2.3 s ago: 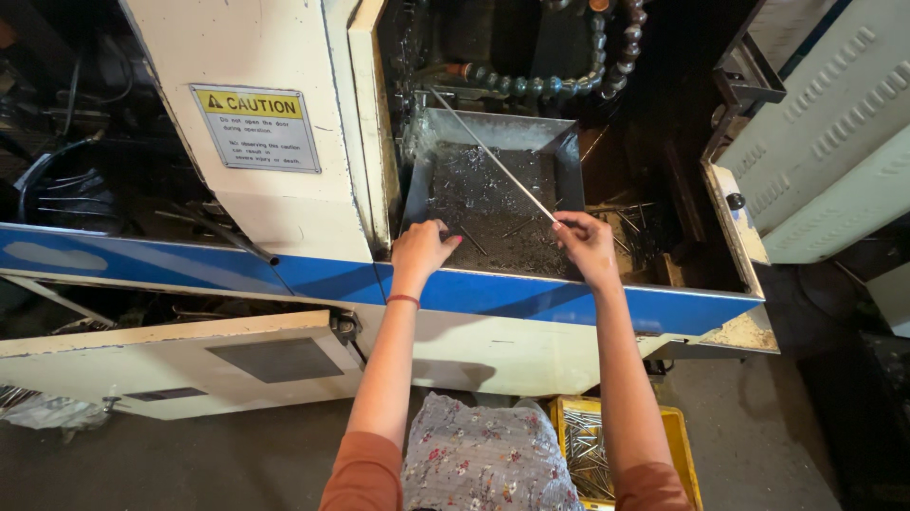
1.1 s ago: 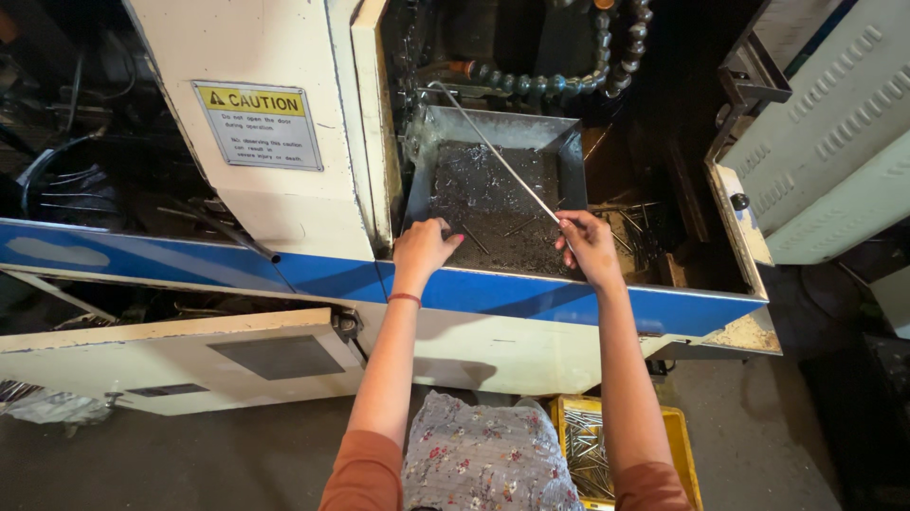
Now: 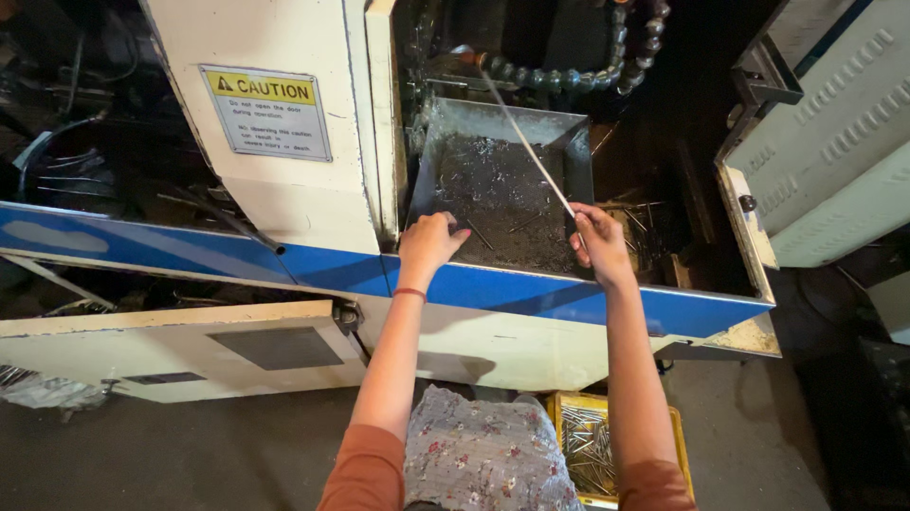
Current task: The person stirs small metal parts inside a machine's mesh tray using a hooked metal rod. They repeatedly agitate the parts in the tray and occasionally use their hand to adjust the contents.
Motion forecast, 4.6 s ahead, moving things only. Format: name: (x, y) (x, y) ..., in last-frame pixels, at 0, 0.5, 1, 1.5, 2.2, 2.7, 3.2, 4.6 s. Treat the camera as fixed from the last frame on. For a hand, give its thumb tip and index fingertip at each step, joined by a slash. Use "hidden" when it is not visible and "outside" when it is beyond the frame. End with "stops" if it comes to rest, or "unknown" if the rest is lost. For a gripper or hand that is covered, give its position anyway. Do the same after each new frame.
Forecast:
hooked metal rod: (525, 142) (506, 152) (503, 150) (528, 154) (504, 150) stops
right hand: (577, 219)/(569, 208) (569, 225)/(557, 224) stops

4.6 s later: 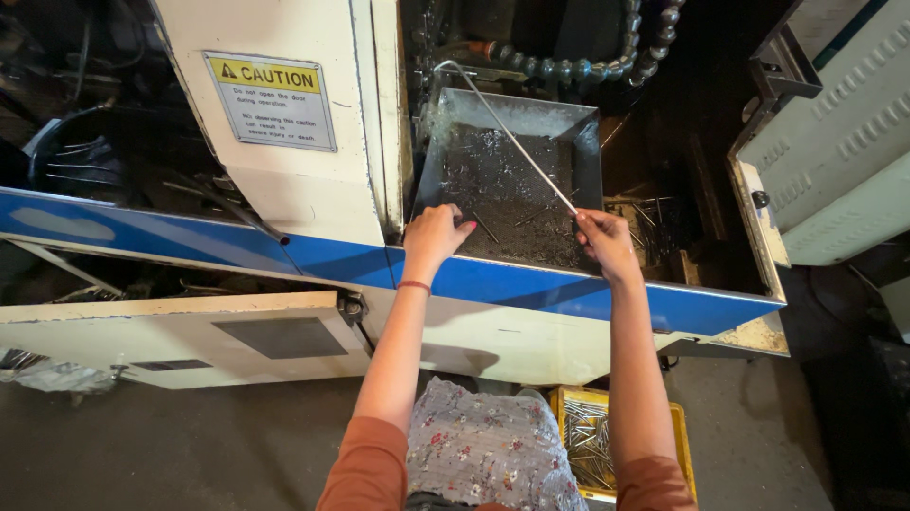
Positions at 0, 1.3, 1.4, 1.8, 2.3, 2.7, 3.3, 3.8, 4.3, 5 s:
hooked metal rod: (515, 142) (519, 194) (520, 192) (516, 175) (509, 191) (515, 187) (511, 189) (522, 182) (519, 172) (530, 190)
right hand: (578, 218)/(569, 214) (557, 237)/(563, 224) (567, 239)/(569, 228) (569, 227)/(559, 204) (559, 227)/(558, 222) (561, 220)/(567, 214) (560, 230)/(562, 223) (575, 224)/(576, 219) stops

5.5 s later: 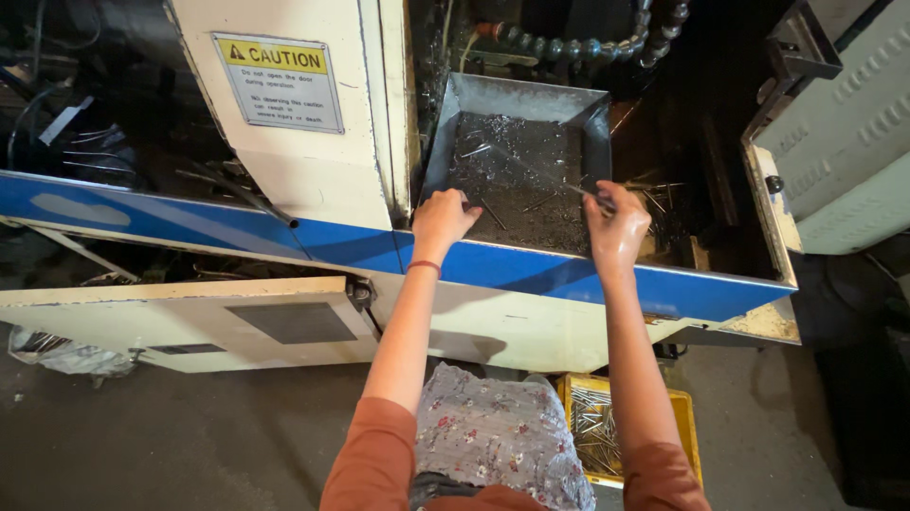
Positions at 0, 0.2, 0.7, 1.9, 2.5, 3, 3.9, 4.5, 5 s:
hooked metal rod: (540, 172) (547, 171) (527, 183) (531, 180) (565, 204) (554, 204) (569, 229) (547, 225) (597, 230)
small metal pin: (475, 150) (475, 150) (475, 150) (477, 161) (487, 172) (495, 182) (508, 195) (513, 196) (529, 203)
right hand: (589, 198)/(602, 183) (593, 194)/(606, 178) (567, 225)/(568, 212) (596, 186)/(578, 217) (668, 174)/(643, 216) (617, 207)/(594, 234) (651, 248)/(625, 277) (618, 232)/(600, 261) (668, 249)/(645, 267)

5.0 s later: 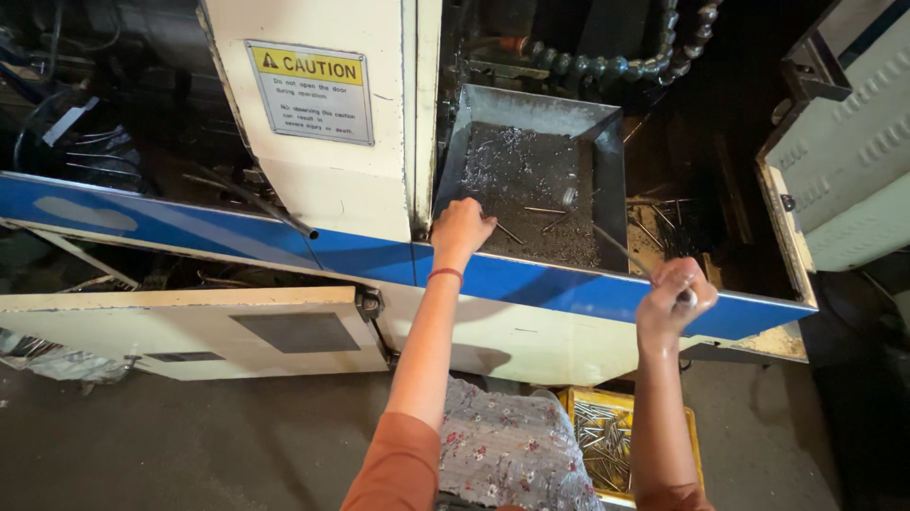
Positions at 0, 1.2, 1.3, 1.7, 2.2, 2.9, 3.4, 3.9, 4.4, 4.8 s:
hooked metal rod: (614, 244) (540, 202) (539, 205) (564, 149) (544, 152) (537, 133) (536, 139) (539, 136) (535, 134) (558, 141)
left hand: (494, 220)/(480, 220) (515, 247)/(522, 234) (517, 248)/(524, 232) (536, 251)/(527, 237) stops
right hand: (688, 266)/(663, 283) (564, 253)/(575, 243) (562, 249)/(572, 237) (586, 227)/(582, 213) (583, 228)/(578, 218) (585, 228)/(579, 214) (583, 229)/(577, 215) (585, 229)/(579, 216) (585, 229)/(579, 216) (588, 226)/(587, 213)

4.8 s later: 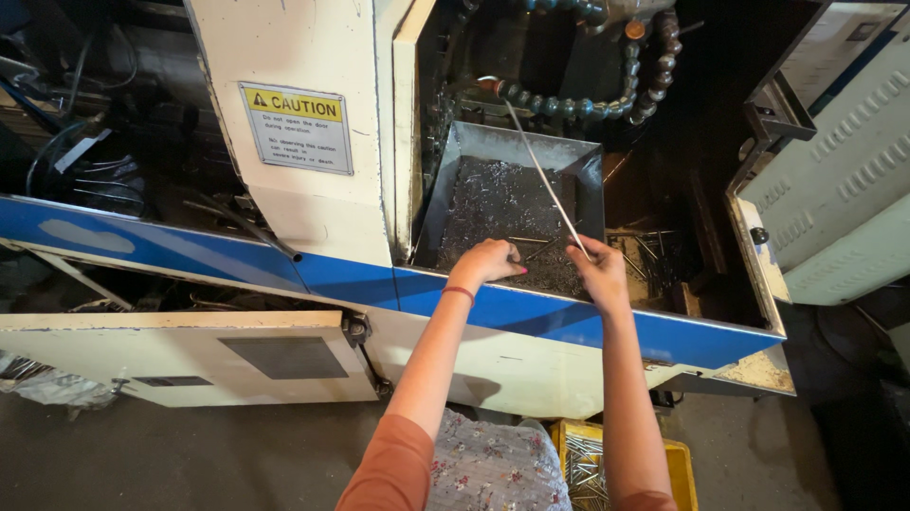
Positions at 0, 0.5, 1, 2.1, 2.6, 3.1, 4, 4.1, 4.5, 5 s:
hooked metal rod: (540, 172) (524, 174) (522, 174) (520, 169) (519, 169) (518, 169) (516, 169) (515, 170) (512, 169) (508, 169)

